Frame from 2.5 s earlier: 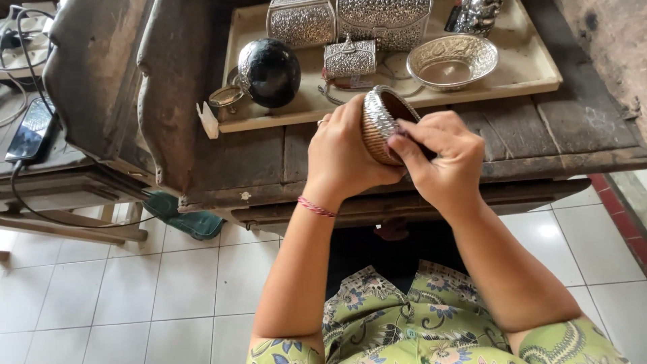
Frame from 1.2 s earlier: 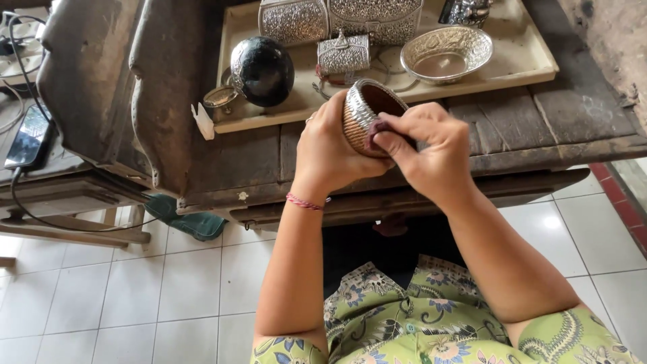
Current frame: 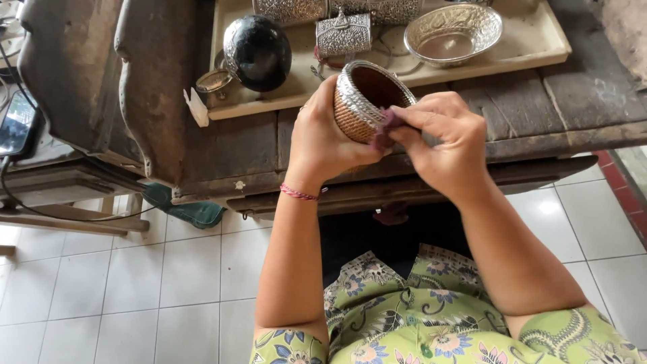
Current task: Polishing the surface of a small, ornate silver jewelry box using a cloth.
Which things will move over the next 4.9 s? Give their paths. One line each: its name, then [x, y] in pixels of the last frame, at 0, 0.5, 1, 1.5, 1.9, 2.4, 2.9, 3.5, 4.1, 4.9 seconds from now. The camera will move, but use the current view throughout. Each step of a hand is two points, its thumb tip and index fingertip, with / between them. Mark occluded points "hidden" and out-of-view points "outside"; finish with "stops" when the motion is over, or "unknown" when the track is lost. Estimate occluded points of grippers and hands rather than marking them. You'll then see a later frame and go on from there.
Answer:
round woven box with silver rim: [371, 102] [376, 107] [369, 104] [379, 108] [383, 108] [375, 107] [360, 106] [384, 109] stops
small purple polishing cloth: [386, 128] [379, 131] [383, 123] [387, 124] [394, 130] [396, 133] [397, 130] [399, 130] [393, 113] [391, 119]
left hand: [386, 149]/[350, 78] [386, 161]/[353, 84] [386, 153]/[348, 78] [389, 162]/[358, 81] [389, 162]/[360, 81] [384, 158]/[356, 79] [374, 156]/[349, 75] [386, 162]/[361, 72] stops
right hand: [389, 128]/[394, 113] [384, 125]/[391, 119] [395, 136]/[391, 129] [387, 130]/[395, 120] [389, 138]/[399, 124] [391, 139]/[398, 128] [391, 137]/[396, 122] [390, 135]/[402, 132] [388, 116]/[392, 110] [383, 121]/[391, 121]

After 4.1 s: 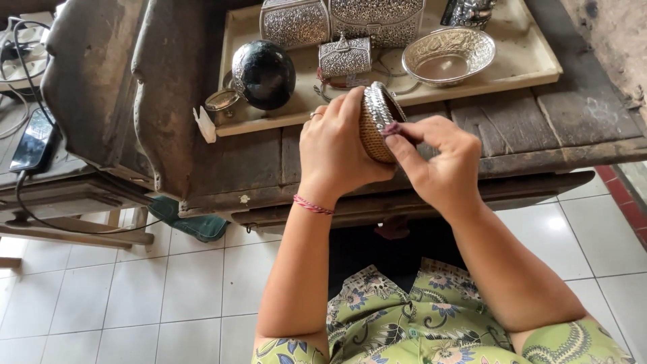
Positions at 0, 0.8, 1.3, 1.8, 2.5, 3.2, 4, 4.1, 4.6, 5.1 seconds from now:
round woven box with silver rim: [382, 121] [380, 123] [381, 120] [371, 115] [359, 113] [357, 120] [382, 133] [378, 131] [372, 129] [369, 130]
small purple polishing cloth: [391, 129] [389, 135] [389, 129] [384, 132] [390, 140] [389, 151] [395, 141] [391, 138] [381, 129] [373, 129]
left hand: [390, 174]/[361, 90] [387, 174]/[362, 90] [390, 171]/[359, 89] [379, 166]/[352, 86] [369, 161]/[336, 82] [366, 171]/[338, 89] [385, 183]/[362, 97] [388, 182]/[357, 96] [386, 182]/[350, 96] [378, 180]/[350, 95]
right hand: [386, 132]/[390, 127] [381, 138]/[389, 137] [378, 134]/[392, 126] [375, 138]/[387, 130] [383, 138]/[386, 126] [387, 153]/[385, 137] [381, 146]/[399, 144] [377, 144]/[390, 135] [370, 133]/[390, 135] [363, 133]/[384, 132]

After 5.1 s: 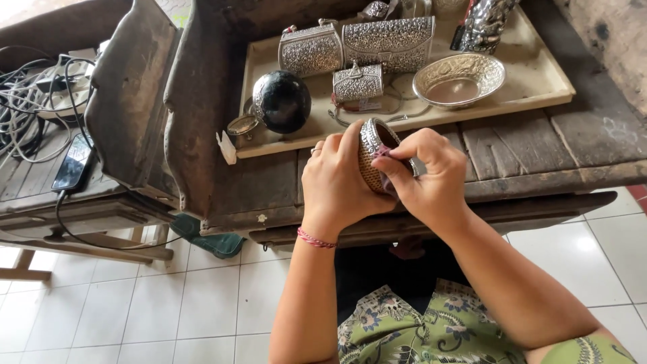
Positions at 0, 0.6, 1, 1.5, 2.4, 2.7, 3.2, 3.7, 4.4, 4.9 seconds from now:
round woven box with silver rim: [379, 155] [378, 155] [389, 156] [390, 155] [380, 151] [374, 150] [376, 152] [368, 150] [366, 151] [390, 157]
small purple polishing cloth: [382, 155] [389, 170] [392, 166] [391, 166] [395, 177] [383, 172] [376, 168] [387, 171] [390, 175] [406, 183]
left hand: [389, 203]/[361, 123] [386, 202]/[355, 123] [400, 204]/[370, 124] [402, 204]/[371, 123] [385, 201]/[357, 121] [383, 197]/[348, 122] [388, 201]/[359, 123] [379, 199]/[342, 122] [377, 195]/[342, 121] [396, 201]/[368, 124]
right hand: [373, 159]/[393, 157] [386, 177]/[393, 172] [396, 167]/[401, 166] [400, 166]/[404, 169] [398, 177]/[410, 178] [388, 171]/[389, 170] [381, 165]/[384, 163] [389, 170]/[394, 168] [388, 171]/[390, 168] [402, 183]/[412, 168]

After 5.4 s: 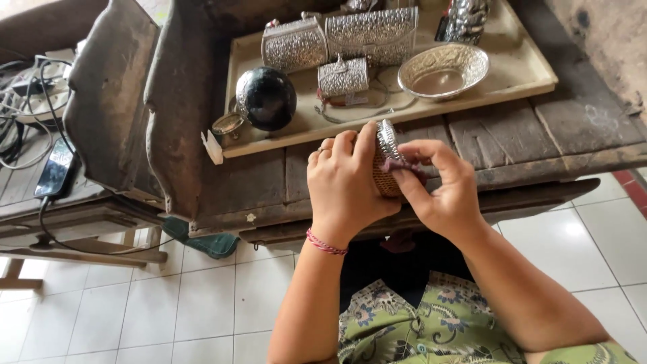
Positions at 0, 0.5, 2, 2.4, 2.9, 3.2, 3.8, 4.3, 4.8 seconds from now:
round woven box with silver rim: [388, 158] [379, 155] [361, 147] [363, 146] [367, 147] [367, 148] [377, 151] [371, 148] [371, 147]
small purple polishing cloth: [396, 165] [383, 168] [369, 178] [359, 160] [369, 164] [378, 173] [391, 167] [384, 174] [375, 165]
left hand: [388, 200]/[372, 124] [385, 201]/[360, 123] [371, 194]/[332, 116] [377, 193]/[336, 116] [384, 191]/[341, 116] [380, 194]/[342, 116] [389, 194]/[353, 117] [378, 193]/[340, 115] [380, 193]/[345, 115]
right hand: [394, 168]/[399, 150] [384, 169]/[388, 146] [370, 173]/[371, 161] [358, 161]/[369, 162] [365, 165]/[374, 159] [382, 173]/[378, 165] [400, 167]/[395, 164] [391, 176]/[380, 157] [378, 165]/[384, 155]

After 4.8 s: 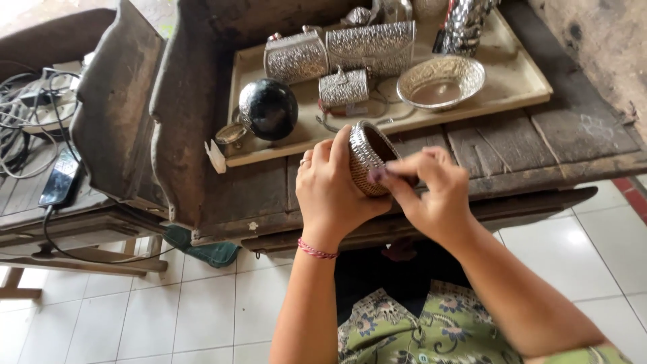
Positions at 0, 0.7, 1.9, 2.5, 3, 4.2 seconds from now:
small purple polishing cloth: [377, 176] [392, 179] [380, 177] [378, 162] [380, 175] [388, 169]
left hand: [382, 202]/[347, 127] [385, 195]/[343, 126] [381, 198]/[338, 126] [388, 198]/[353, 125] [379, 194]/[333, 124] [382, 191]/[335, 124]
right hand: [380, 176]/[386, 166] [382, 182]/[388, 165] [376, 177]/[384, 169] [379, 166]/[389, 166] [380, 174]/[381, 163] [377, 167]/[378, 151]

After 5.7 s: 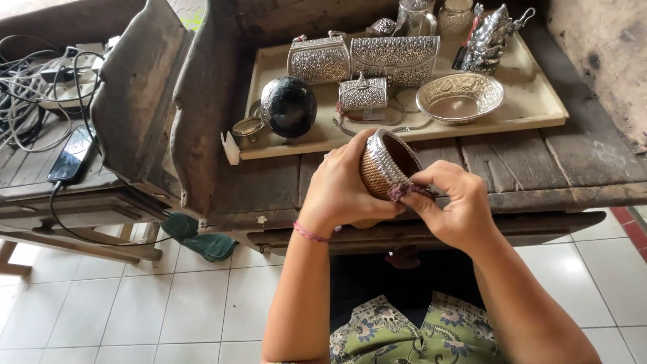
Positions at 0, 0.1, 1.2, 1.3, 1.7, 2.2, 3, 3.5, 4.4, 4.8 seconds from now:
round woven box with silver rim: [389, 165] [400, 168] [389, 156] [391, 159] [387, 155] [387, 154] [389, 154] [382, 153] [388, 165] [390, 176]
small purple polishing cloth: [402, 190] [403, 178] [393, 181] [391, 165] [395, 180] [400, 190] [387, 170] [392, 182] [388, 193] [387, 164]
left hand: [400, 214]/[379, 129] [402, 216]/[383, 135] [396, 201]/[365, 127] [399, 204]/[369, 129] [396, 201]/[363, 126] [391, 203]/[359, 126] [395, 202]/[362, 125] [387, 198]/[350, 125] [391, 213]/[369, 132] [391, 221]/[376, 140]
right hand: [399, 190]/[406, 186] [405, 183]/[414, 181] [393, 180]/[402, 182] [391, 173]/[402, 183] [394, 179]/[400, 173] [398, 187]/[401, 173] [385, 174]/[393, 173] [390, 181]/[397, 173] [389, 196]/[384, 191] [388, 168]/[388, 156]

